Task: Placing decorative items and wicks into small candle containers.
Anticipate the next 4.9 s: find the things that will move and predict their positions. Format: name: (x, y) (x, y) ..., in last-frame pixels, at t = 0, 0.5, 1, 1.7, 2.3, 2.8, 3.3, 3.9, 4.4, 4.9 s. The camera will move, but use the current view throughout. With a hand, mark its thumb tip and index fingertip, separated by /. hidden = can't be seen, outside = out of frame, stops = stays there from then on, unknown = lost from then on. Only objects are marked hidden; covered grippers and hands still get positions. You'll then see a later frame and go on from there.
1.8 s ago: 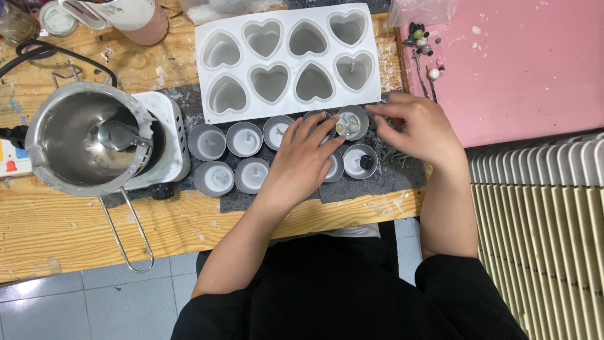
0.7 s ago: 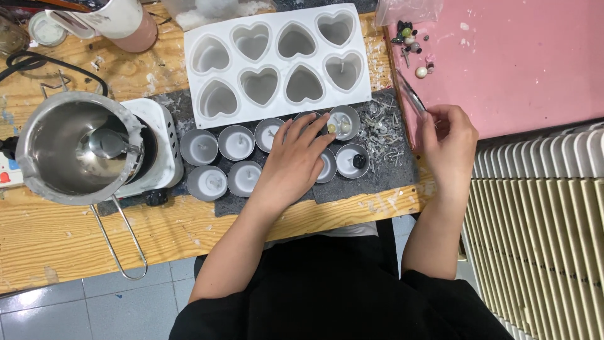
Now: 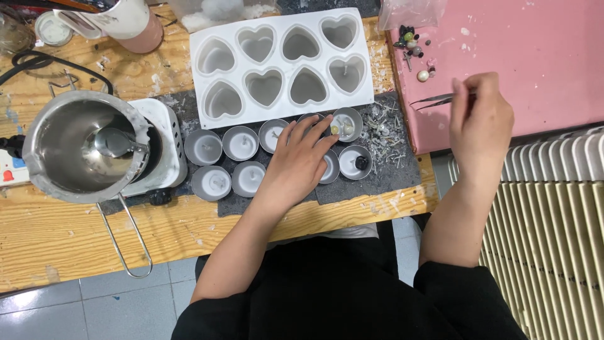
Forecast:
metal tweezers: (442, 98) (397, 110) (380, 119) (375, 128) (374, 131) (373, 129) (373, 131) (376, 134) stops
right hand: (465, 90)/(473, 95) (402, 103)/(402, 104) (380, 116)/(388, 114) (371, 128)/(382, 119) (367, 131)/(376, 123) (364, 131)/(372, 124) (366, 132)/(373, 127) (368, 134)/(377, 129) (373, 130)/(379, 125) (374, 129)/(378, 123)

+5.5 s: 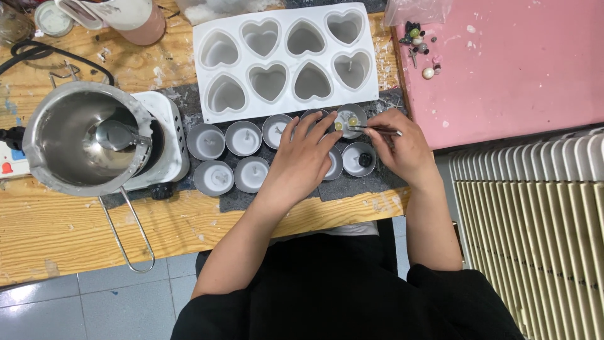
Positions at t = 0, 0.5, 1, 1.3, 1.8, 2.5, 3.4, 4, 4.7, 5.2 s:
metal tweezers: (375, 130) (388, 130) (410, 134) (415, 130) (421, 129) (105, 120) (91, 113) (85, 107) (70, 129) (81, 117)
left hand: (324, 157)/(337, 133) (325, 158)/(337, 133) (326, 156)/(337, 132) (327, 154)/(336, 131) (330, 160)/(337, 135) (227, 210)/(239, 202) (155, 224)/(184, 231) (161, 222)/(188, 231) (163, 217)/(187, 229) (163, 216)/(187, 228)
right hand: (367, 133)/(372, 124) (380, 133)/(390, 123) (414, 132)/(424, 130) (415, 129)/(423, 126) (431, 126)/(439, 125) (126, 119)/(112, 105) (115, 105)/(100, 98) (113, 99)/(95, 95) (93, 128)/(73, 117) (101, 115)/(88, 101)

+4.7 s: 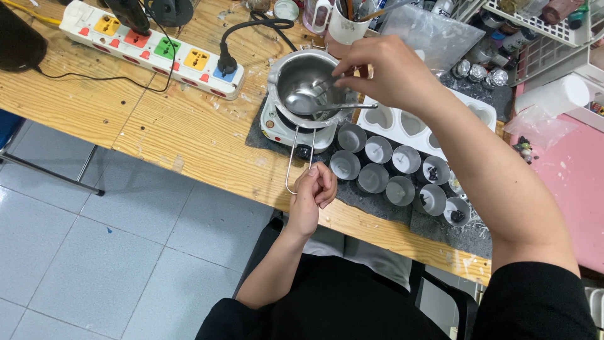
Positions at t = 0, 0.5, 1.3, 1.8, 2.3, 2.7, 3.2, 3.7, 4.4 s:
metal tweezers: (338, 79) (343, 77) (347, 77) (366, 81) (474, 127) (548, 202) (520, 207) (513, 211) (513, 211)
left hand: (314, 167)/(324, 186) (314, 167)/(324, 185) (313, 168)/(323, 186) (315, 168)/(326, 186) (325, 169)/(332, 185) (369, 183)/(369, 194) (446, 204)/(442, 198) (414, 188)/(418, 177) (400, 190)/(401, 168)
right hand: (340, 87)/(339, 75) (347, 84)/(347, 72) (353, 81)/(351, 71) (375, 86)/(376, 75) (497, 137)/(499, 127) (546, 211)/(556, 206) (515, 220)/(522, 227) (539, 177)/(543, 169) (535, 167)/(538, 161)

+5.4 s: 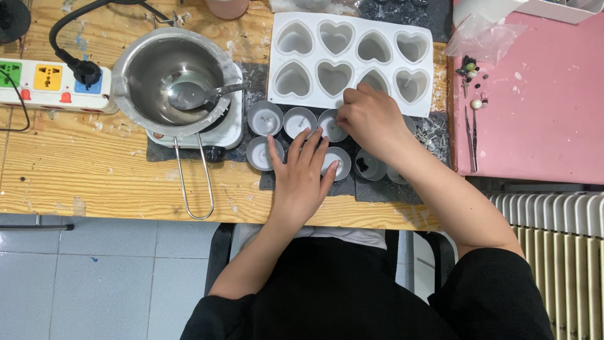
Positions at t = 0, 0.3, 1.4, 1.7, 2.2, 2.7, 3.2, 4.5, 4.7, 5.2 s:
dark elongated charm: (461, 72) (461, 72) (461, 72) (461, 72) (461, 72) (461, 72) (467, 70) (299, 168) stops
left hand: (335, 164)/(323, 141) (336, 164)/(323, 141) (338, 165)/(326, 141) (352, 165)/(345, 140) (372, 167)/(368, 150) (336, 165)/(337, 148) (315, 170)/(317, 153) (311, 181)/(295, 153) (310, 181)/(296, 156) (310, 182)/(295, 158)
right hand: (343, 125)/(343, 120) (346, 133)/(344, 127) (360, 129)/(347, 120) (396, 146)/(383, 133) (475, 101)/(482, 98) (461, 81)/(466, 64) (467, 79)/(474, 74) (308, 169)/(306, 162) (308, 170)/(308, 164) (317, 182)/(308, 172)

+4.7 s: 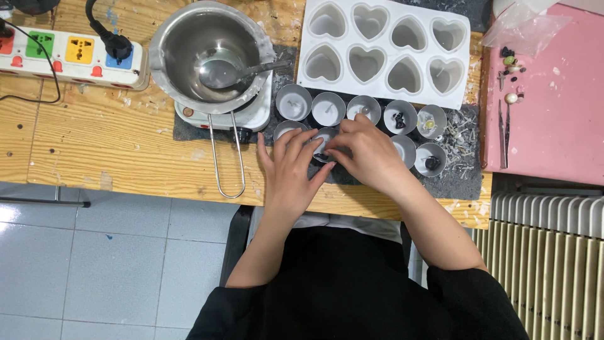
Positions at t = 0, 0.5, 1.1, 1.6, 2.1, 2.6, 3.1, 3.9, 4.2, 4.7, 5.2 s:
green bead: (509, 60) (509, 60) (509, 60) (509, 60) (509, 60) (514, 55) (459, 85) (327, 112) (327, 111) stops
left hand: (332, 167)/(319, 141) (332, 168)/(319, 143) (331, 169)/(320, 143) (342, 168)/(329, 135) (364, 157)/(362, 134) (374, 144)/(372, 115) (341, 152)/(326, 118) (343, 157)/(324, 127) (342, 156)/(324, 127) (342, 156)/(325, 127) (343, 158)/(328, 129)
right hand: (331, 156)/(331, 150) (340, 169)/(331, 159) (337, 170)/(329, 158) (377, 168)/(370, 156) (538, 92)/(542, 81) (511, 65)/(520, 58) (457, 92)/(467, 82) (330, 117)/(330, 113) (332, 118)/(329, 113) (339, 125)/(331, 113) (385, 103)/(377, 85)

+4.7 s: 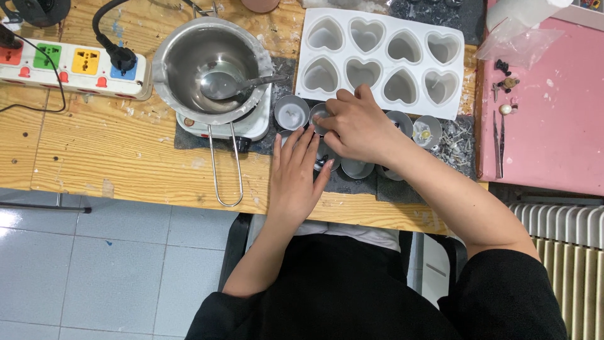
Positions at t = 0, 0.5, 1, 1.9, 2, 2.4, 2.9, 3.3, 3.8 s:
small black charm: (502, 67) (502, 67) (504, 60) (318, 110) (301, 106) (302, 94) (331, 106) (351, 119) (315, 144)
left hand: (331, 163)/(316, 136) (333, 166)/(318, 137) (317, 167)/(299, 140) (316, 156)/(298, 128) (315, 156)/(296, 129) (315, 155)/(298, 129) (322, 158)/(309, 131) (324, 161)/(309, 133) (310, 167)/(281, 141)
right hand: (329, 133)/(322, 122) (371, 112)/(364, 95) (503, 70)/(509, 65) (325, 111)/(320, 104) (309, 105)/(304, 97) (314, 95)/(309, 89) (344, 109)/(341, 102) (362, 129)/(344, 113) (320, 150)/(322, 138)

